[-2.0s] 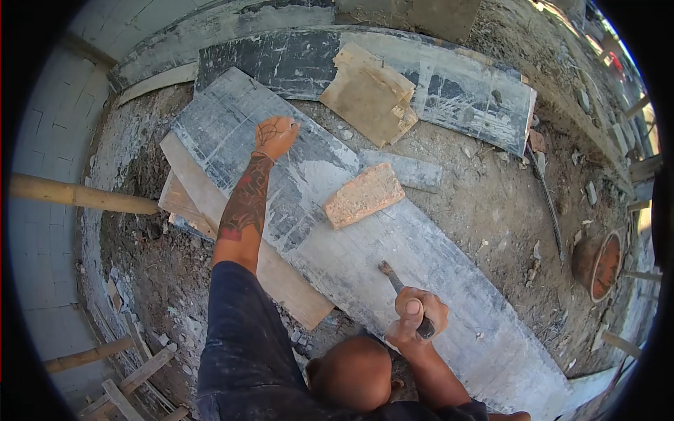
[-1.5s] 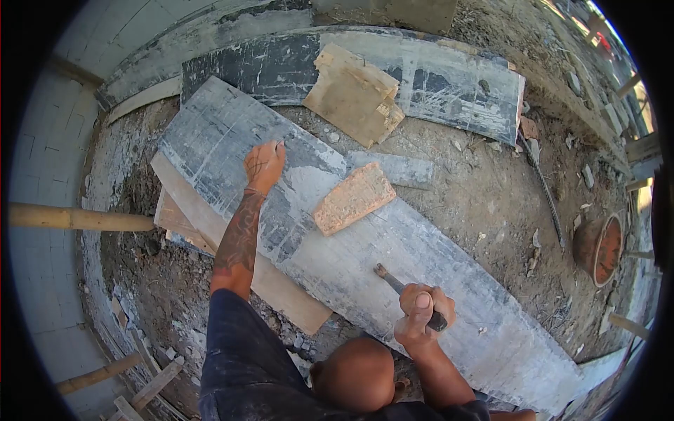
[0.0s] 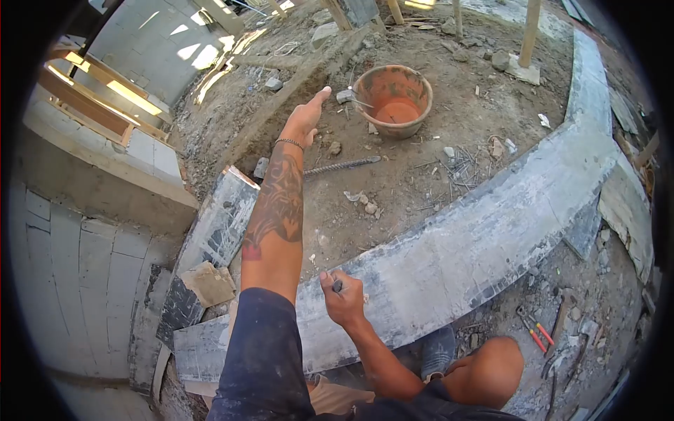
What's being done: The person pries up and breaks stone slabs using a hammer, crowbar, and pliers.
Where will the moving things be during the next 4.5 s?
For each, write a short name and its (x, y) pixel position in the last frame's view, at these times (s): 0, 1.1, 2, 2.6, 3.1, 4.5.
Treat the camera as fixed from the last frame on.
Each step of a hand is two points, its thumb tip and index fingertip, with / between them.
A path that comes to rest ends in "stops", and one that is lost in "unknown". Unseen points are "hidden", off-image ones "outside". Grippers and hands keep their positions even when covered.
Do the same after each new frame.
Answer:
steel crowbar: (337, 285) (271, 320) (160, 324) (161, 324) (159, 335) (187, 335)
pale orange brick-shaped block: hidden (237, 324) (190, 338) stops
left hand: (324, 95)/(314, 110) (245, 335)/(225, 329) (194, 343)/(184, 345) stops
right hand: (321, 272)/(333, 289) (230, 303)/(242, 314) (135, 323)/(142, 324) (136, 325)/(145, 323) (140, 335)/(148, 338) (183, 341)/(189, 342)

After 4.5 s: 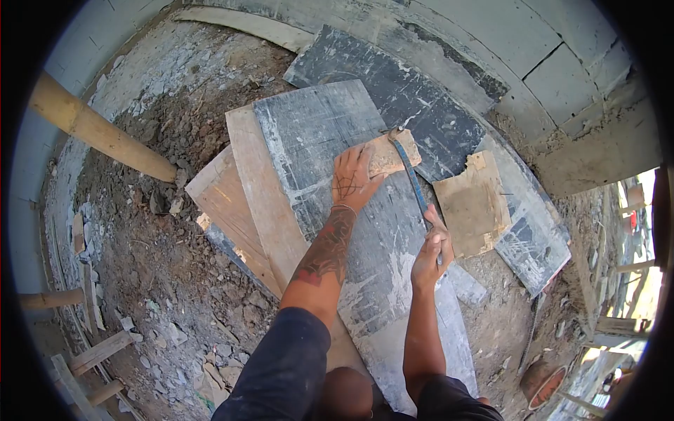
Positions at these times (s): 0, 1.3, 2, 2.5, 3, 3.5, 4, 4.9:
steel crowbar: (416, 187) (467, 417) outside outside outside stops
pale orange brick-shaped block: (385, 155) (397, 163) stops
left hand: (383, 177)/(373, 147) (399, 131)/(404, 123) (352, 251)/(343, 222) unknown
right hand: (443, 239)/(429, 236) outside outside outside outside outside outside outside

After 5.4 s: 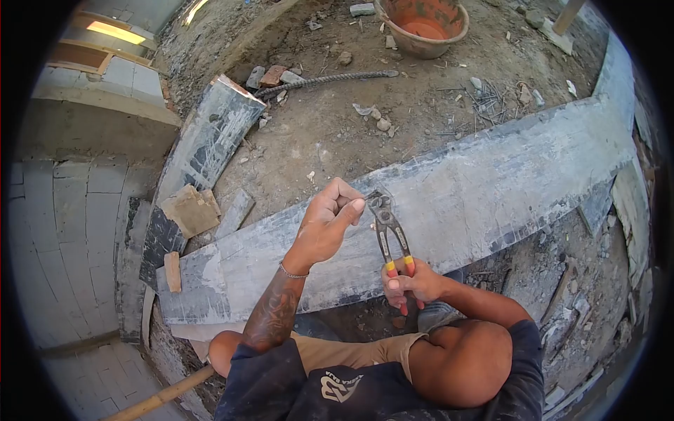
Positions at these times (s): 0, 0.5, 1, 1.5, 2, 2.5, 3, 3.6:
long grey cement-stained board: (416, 216) (416, 216) (416, 216) (376, 229) (399, 223) (409, 217) (326, 226) (266, 250)
red and yellow handled pliers: (393, 244) (560, 264) (555, 305) (542, 304) (531, 303) stops
small metal nail: (366, 200) (344, 178) hidden hidden hidden hidden hidden hidden
left hand: (363, 204)/(359, 206) (344, 185)/(347, 181) (413, 19)/(404, 26) (334, 291)/(337, 306) (306, 294)/(319, 294) (293, 297)/(304, 297) (261, 273)/(281, 287) (247, 265)/(273, 286)
right hand: (387, 283)/(394, 288) (542, 256)/(539, 264) (565, 298)/(559, 287) (547, 249)/(545, 250) (512, 239)/(509, 241) (508, 230)/(502, 236) (540, 167)/(536, 191) (272, 219)/(280, 201)

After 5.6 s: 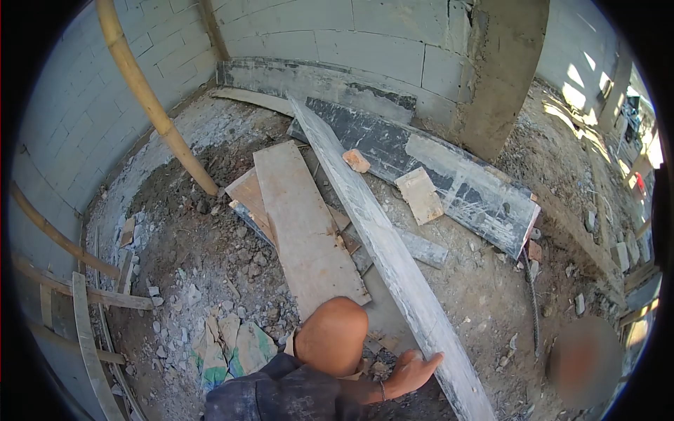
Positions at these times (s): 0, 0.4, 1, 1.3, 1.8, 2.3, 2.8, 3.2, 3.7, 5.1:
long grey cement-stained board: hidden (427, 299) (415, 243) (412, 238) (388, 257) (396, 288) (393, 287) (337, 149) (346, 101) (405, 182)

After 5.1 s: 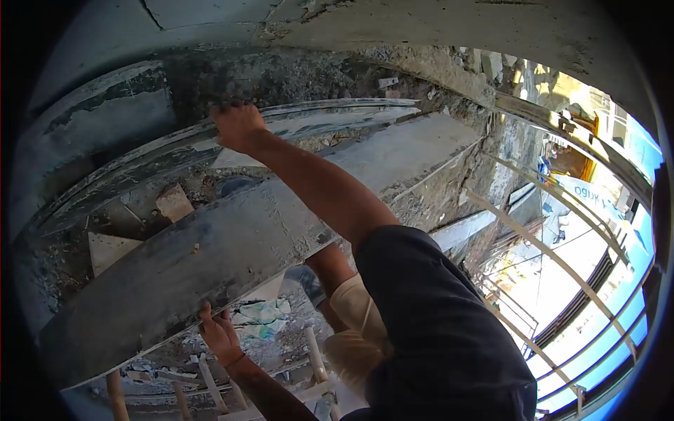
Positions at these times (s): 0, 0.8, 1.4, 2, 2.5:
long grey cement-stained board: (263, 232) (235, 274) (210, 281) (133, 314) hidden
black cement-stained board: (237, 128) (297, 108) (333, 98) stops
left hand: (201, 306)/(204, 298) (224, 331)/(226, 326) (220, 326)/(223, 321) (172, 380)/(184, 369) unknown
right hand: (224, 131)/(219, 117) (395, 119)/(398, 103) (394, 239)/(372, 209) (414, 222)/(406, 208) (175, 350)/(156, 341)

